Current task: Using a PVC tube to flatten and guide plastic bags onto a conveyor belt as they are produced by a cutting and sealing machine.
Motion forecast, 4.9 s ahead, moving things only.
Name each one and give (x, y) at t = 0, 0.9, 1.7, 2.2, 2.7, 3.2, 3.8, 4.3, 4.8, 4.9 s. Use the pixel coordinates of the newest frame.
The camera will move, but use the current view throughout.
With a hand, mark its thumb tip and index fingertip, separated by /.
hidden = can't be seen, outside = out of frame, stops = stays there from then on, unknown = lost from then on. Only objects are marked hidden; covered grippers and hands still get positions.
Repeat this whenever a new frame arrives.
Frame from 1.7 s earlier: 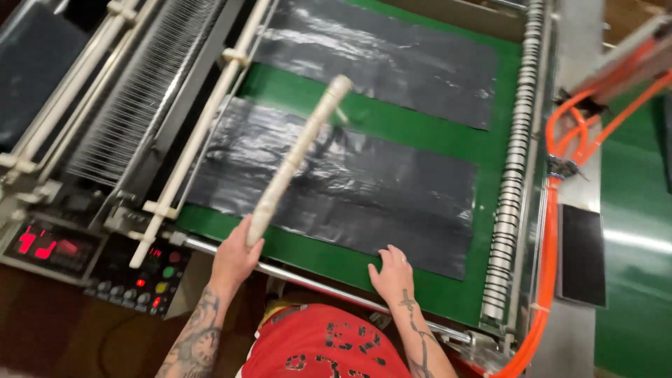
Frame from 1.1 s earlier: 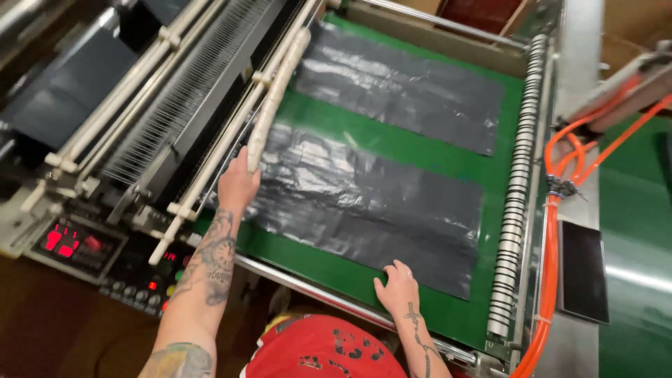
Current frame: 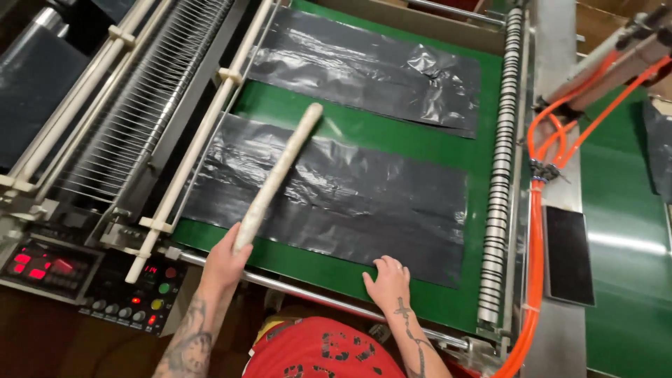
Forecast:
long bent white PVC tube: (256, 214) (329, 141) (243, 199) (207, 151) (366, 162) (260, 184) (204, 162) (361, 143) (339, 186) (303, 199)
left hand: (254, 244)/(243, 221) (332, 149)/(323, 136) (243, 237)/(232, 213) (218, 175)/(196, 156) (369, 164)/(366, 155) (258, 214)/(253, 188) (216, 190)/(192, 169) (367, 150)/(359, 142) (341, 194)/(345, 176) (296, 226)/(296, 201)
right hand: (365, 273)/(375, 262) (368, 266)/(373, 266) (364, 269)/(377, 256) (363, 269)/(375, 259) (357, 276)/(364, 275) (365, 266)/(376, 254) (364, 271)/(375, 255) (364, 268)/(372, 271) (361, 267)/(371, 260) (362, 271)/(374, 260)

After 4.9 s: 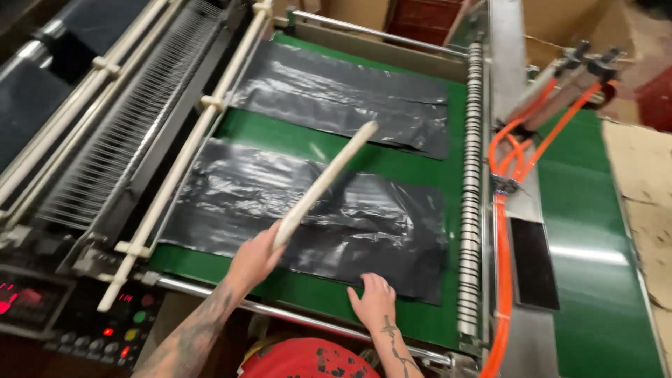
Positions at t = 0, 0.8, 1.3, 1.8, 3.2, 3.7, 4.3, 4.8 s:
long bent white PVC tube: (289, 223) (226, 155) (374, 184) (234, 231) (306, 201) (207, 227) (304, 163) (344, 200)
left hand: (283, 249)/(282, 224) (235, 175)/(220, 155) (379, 180)/(380, 177) (234, 265)/(222, 242) (312, 211)/(307, 189) (215, 255)/(196, 235) (309, 172)/(303, 163) (354, 205)/(355, 190)
right hand: (350, 291)/(361, 280) (352, 292)/(359, 286) (337, 306)/(346, 303) (352, 288)/(364, 274) (353, 282)/(360, 271) (351, 288)/(361, 276) (346, 290)/(353, 293) (340, 291)/(354, 280)

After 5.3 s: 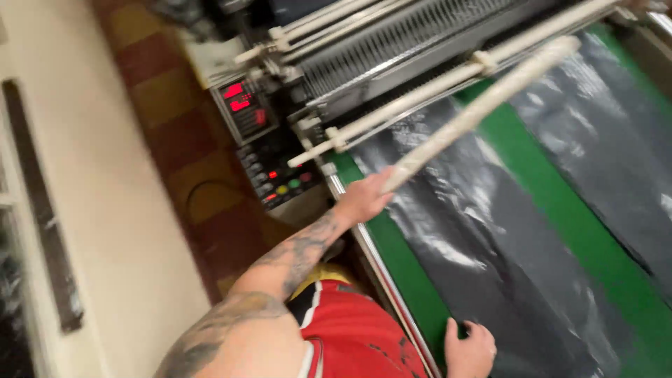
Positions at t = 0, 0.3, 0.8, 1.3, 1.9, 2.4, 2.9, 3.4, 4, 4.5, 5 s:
long bent white PVC tube: (410, 166) (400, 166) (404, 170) (402, 169) (402, 169) (399, 169) (513, 165) (571, 276) (433, 244) (428, 245) (437, 206)
left hand: (393, 195)/(393, 168) (390, 191)/(390, 165) (394, 193)/(394, 165) (393, 193)/(392, 166) (392, 192)/(391, 166) (390, 188)/(391, 162) (504, 183)/(507, 164) (572, 282)/(578, 277) (408, 271)/(414, 244) (407, 269)/(411, 244) (434, 228)/(430, 201)
right hand: (454, 321)/(466, 323) (452, 325)/(463, 325) (457, 321)/(458, 323) (455, 321)/(456, 324) (456, 321)/(458, 325) (444, 331)/(448, 334) (442, 357)/(448, 365) outside outside outside outside

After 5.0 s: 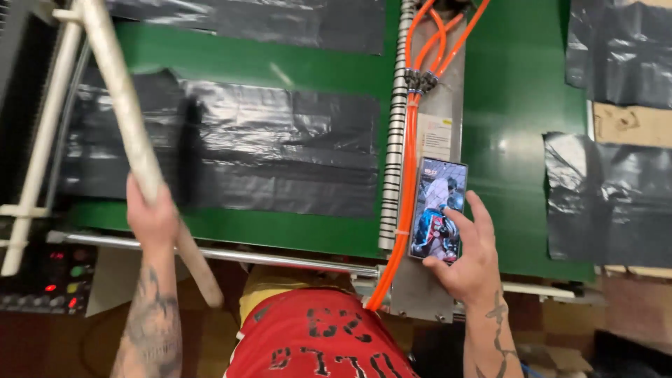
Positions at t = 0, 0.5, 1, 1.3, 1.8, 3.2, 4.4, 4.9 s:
long bent white PVC tube: (145, 168) (338, 120) (217, 122) (87, 102) (117, 82) (96, 79) (183, 90) (61, 99)
left hand: (166, 185)/(136, 171) (338, 113)/(339, 108) (212, 131)/(220, 117) (66, 135)/(72, 106) (60, 142)/(69, 122) (102, 209)/(106, 194) (107, 214)/(112, 220) (105, 213)/(110, 222)
right hand: (420, 265)/(447, 211) (450, 329)/(466, 298) (250, 254)/(268, 232) (154, 240)/(168, 229) (158, 203)/(168, 200) (163, 206)/(170, 197) (213, 206)/(228, 186) (145, 216)/(155, 196)

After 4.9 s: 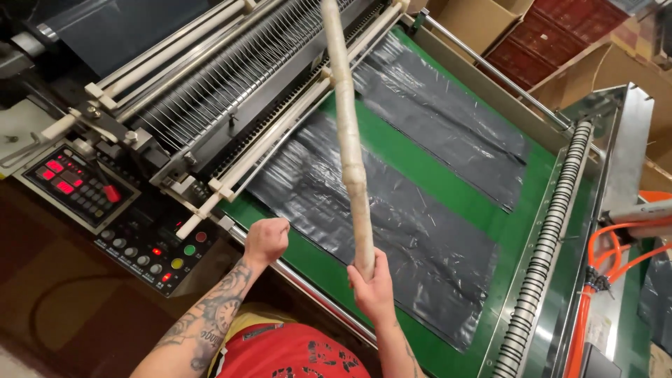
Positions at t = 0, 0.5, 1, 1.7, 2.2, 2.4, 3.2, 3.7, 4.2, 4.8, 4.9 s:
long bent white PVC tube: (351, 153) (475, 234) (444, 209) (365, 159) (484, 240) (483, 237) (359, 176) (443, 204) (474, 231) (346, 181) (342, 180)
left hand: (280, 230)/(278, 239) (284, 228)/(280, 238) (291, 225)/(295, 218) (286, 223)/(289, 230) (287, 225)/(292, 226) (294, 235)/(295, 225) (287, 224)/(293, 222) stops
right hand: (351, 268)/(362, 254) (423, 291)/(430, 298) (395, 293)/(405, 292) (354, 266)/(362, 266) (427, 292)/(434, 296) (433, 292)/(444, 294) (359, 279)/(370, 266) (395, 277)/(408, 274) (417, 295)/(429, 293) (364, 292)/(371, 280) (362, 290)/(368, 278)

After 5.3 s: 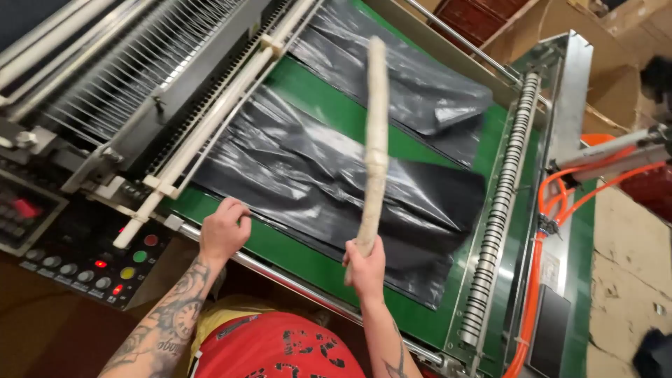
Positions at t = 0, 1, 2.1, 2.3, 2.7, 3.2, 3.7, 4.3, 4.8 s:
long bent white PVC tube: (376, 152) (322, 148) (444, 216) (432, 211) (359, 190) (327, 134) (442, 222) (352, 160) (283, 146)
left hand: (244, 216)/(249, 216) (250, 222)/(253, 216) (263, 240)/(254, 224) (268, 273)/(265, 238) (260, 281)/(258, 240) (260, 282)/(246, 247) (259, 282)/(262, 236) (260, 281)/(246, 246) (260, 284)/(241, 250)
right hand: (350, 244)/(356, 241) (325, 249)/(336, 243) (393, 277)/(413, 275) (388, 278)/(406, 273) (354, 289)/(366, 274) (317, 241)/(326, 234) (391, 279)/(407, 279) (337, 261)/(349, 250) (303, 255)/(314, 239)

